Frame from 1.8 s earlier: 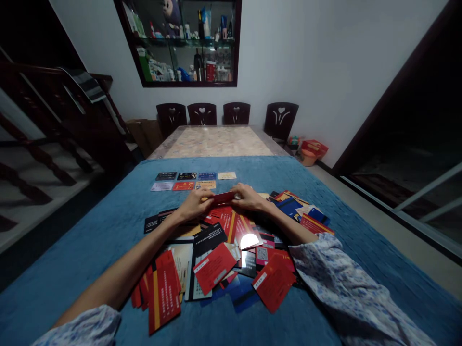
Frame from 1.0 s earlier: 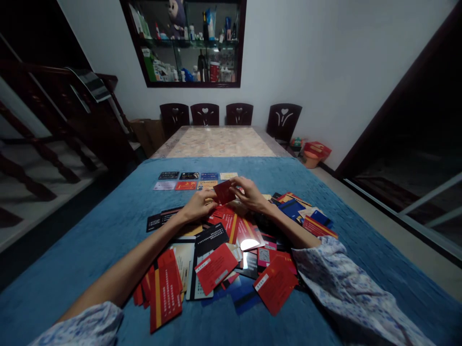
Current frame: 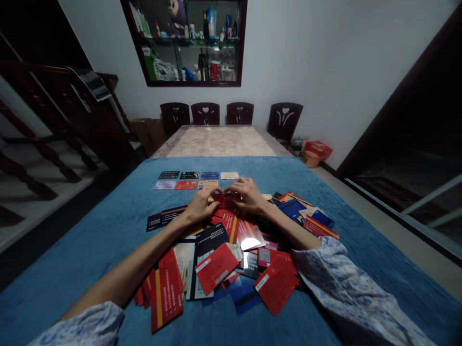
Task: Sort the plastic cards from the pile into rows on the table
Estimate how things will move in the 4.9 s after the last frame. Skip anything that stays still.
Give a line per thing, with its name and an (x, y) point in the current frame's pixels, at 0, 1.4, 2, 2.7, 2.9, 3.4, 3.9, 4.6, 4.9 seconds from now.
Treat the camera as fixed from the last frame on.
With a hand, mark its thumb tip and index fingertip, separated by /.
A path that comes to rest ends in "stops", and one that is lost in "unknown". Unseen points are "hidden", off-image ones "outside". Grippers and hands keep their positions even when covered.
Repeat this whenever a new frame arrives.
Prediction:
red plastic card: (224, 197) (224, 200) (229, 180) (232, 182) stops
left hand: (216, 203)/(222, 195) (216, 208)/(220, 195) (220, 188)/(221, 177) (224, 187)/(224, 185) (224, 187)/(224, 185) (222, 188)/(224, 185) (221, 188)/(224, 185) (232, 196)/(235, 200) (232, 200)/(239, 201)
right hand: (228, 198)/(224, 194) (234, 208)/(228, 193) (237, 187)/(234, 178) (239, 188)/(238, 185) (238, 188)/(238, 185) (237, 188)/(237, 184) (238, 189)/(239, 184) (243, 191)/(243, 191) (250, 195)/(247, 195)

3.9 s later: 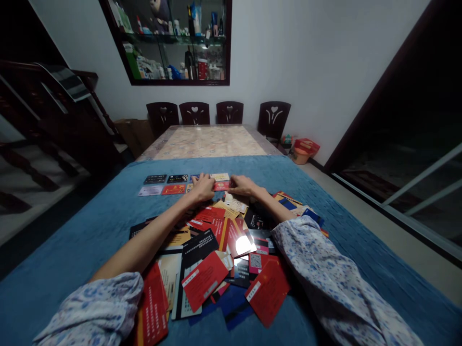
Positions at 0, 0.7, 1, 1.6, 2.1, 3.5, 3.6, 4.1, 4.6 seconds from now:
dark blue plastic card: hidden hidden hidden hidden hidden (273, 203) (273, 203) (272, 199) (266, 193)
left hand: (210, 192)/(214, 188) (222, 200)/(226, 203) (222, 204)/(229, 204) (232, 205)/(234, 209) (246, 203)/(247, 204) (265, 210)/(265, 207) (265, 209)/(265, 208) (260, 198)/(262, 202) (255, 194)/(260, 198)
right hand: (228, 191)/(229, 186) (233, 194)/(234, 193) (240, 197)/(237, 197) (248, 196)/(248, 199) (276, 201)/(271, 200) (281, 211)/(273, 206) (282, 211)/(273, 205) (284, 201)/(274, 200) (279, 197)/(275, 198)

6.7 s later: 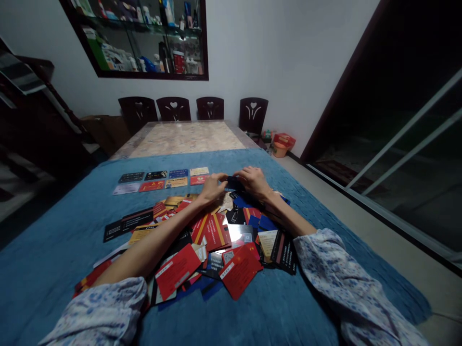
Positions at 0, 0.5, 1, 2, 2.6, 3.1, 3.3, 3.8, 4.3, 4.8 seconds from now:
dark blue plastic card: (235, 181) (235, 185) (233, 184) (201, 174) (180, 172) (178, 173) stops
left hand: (225, 182)/(230, 179) (222, 186)/(227, 184) (221, 187)/(227, 180) (193, 183)/(196, 171) (173, 179)/(178, 170) (169, 179)/(175, 174) (168, 180)/(175, 175) (168, 180)/(176, 175) (167, 181)/(176, 176) (172, 182)/(177, 180)
right hand: (238, 177)/(233, 177) (244, 180)/(239, 178) (245, 187)/(236, 178) (210, 182)/(206, 169) (190, 177)/(187, 169) (188, 177)/(184, 173) (188, 177)/(185, 174) (189, 177)/(185, 175) (190, 177)/(187, 175) (193, 178)/(188, 177)

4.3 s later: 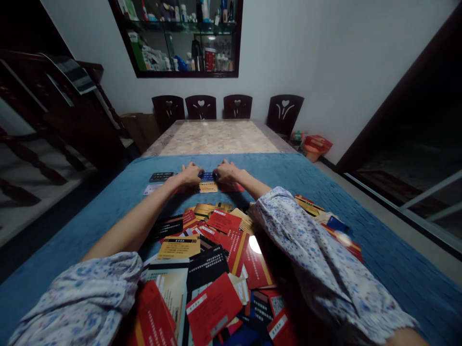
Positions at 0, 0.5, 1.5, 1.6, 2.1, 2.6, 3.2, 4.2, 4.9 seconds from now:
left hand: (195, 182)/(203, 177) (202, 185)/(206, 182) (217, 222)/(222, 224) (217, 222)/(223, 224) (214, 222)/(220, 219) (215, 216)/(216, 218) (227, 222)/(223, 215) (220, 225)/(209, 223) (209, 216)/(211, 222)
right hand: (219, 180)/(215, 177) (224, 182)/(218, 180) (232, 215)/(228, 215) (230, 217)/(226, 216) (227, 218)/(222, 214) (233, 209)/(221, 210) (229, 211)/(219, 208) (225, 213)/(221, 211) (229, 209)/(220, 207)

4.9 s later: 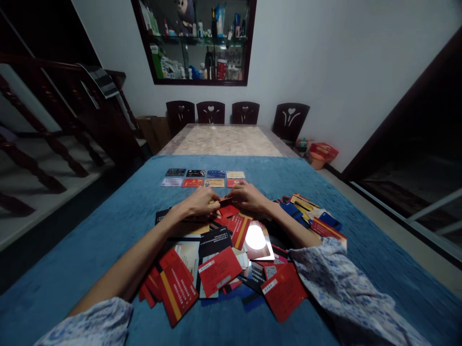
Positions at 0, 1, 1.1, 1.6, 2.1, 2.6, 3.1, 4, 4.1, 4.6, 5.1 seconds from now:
red plastic card: (227, 202) (222, 196) (222, 195) (224, 194) (224, 195) (227, 192) (233, 180) (237, 182) stops
left hand: (217, 204)/(219, 209) (209, 198)/(221, 191) (209, 198)/(220, 190) (212, 197)/(217, 194) (216, 201)/(220, 191) (218, 199)/(223, 187) (224, 188)/(228, 180) (228, 188)/(230, 185) stops
right hand: (234, 201)/(226, 199) (235, 198)/(225, 189) (236, 199)/(225, 189) (232, 202)/(224, 189) (232, 203)/(227, 188) (235, 200)/(230, 185) (240, 189)/(237, 176) (245, 190)/(242, 181) stops

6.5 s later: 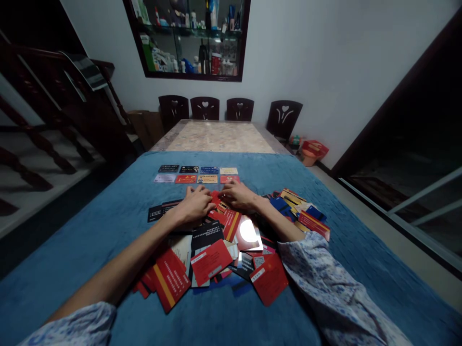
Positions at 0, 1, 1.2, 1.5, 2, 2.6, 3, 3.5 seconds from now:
red plastic card: (217, 199) (217, 195) (217, 194) (216, 192) (215, 190) (214, 190) (216, 187) (226, 179)
left hand: (215, 204)/(211, 210) (212, 196)/(209, 206) (211, 192)/(209, 205) (205, 192)/(211, 193) (201, 193)/(209, 189) (202, 196)/(210, 186) (207, 196)/(212, 182) (216, 186)/(219, 176)
right hand: (223, 200)/(218, 198) (222, 196)/(217, 193) (224, 192)/(219, 192) (226, 190)/(221, 188) (227, 189)/(220, 184) (228, 193)/(219, 181) (226, 193)/(220, 178) (233, 187)/(229, 173)

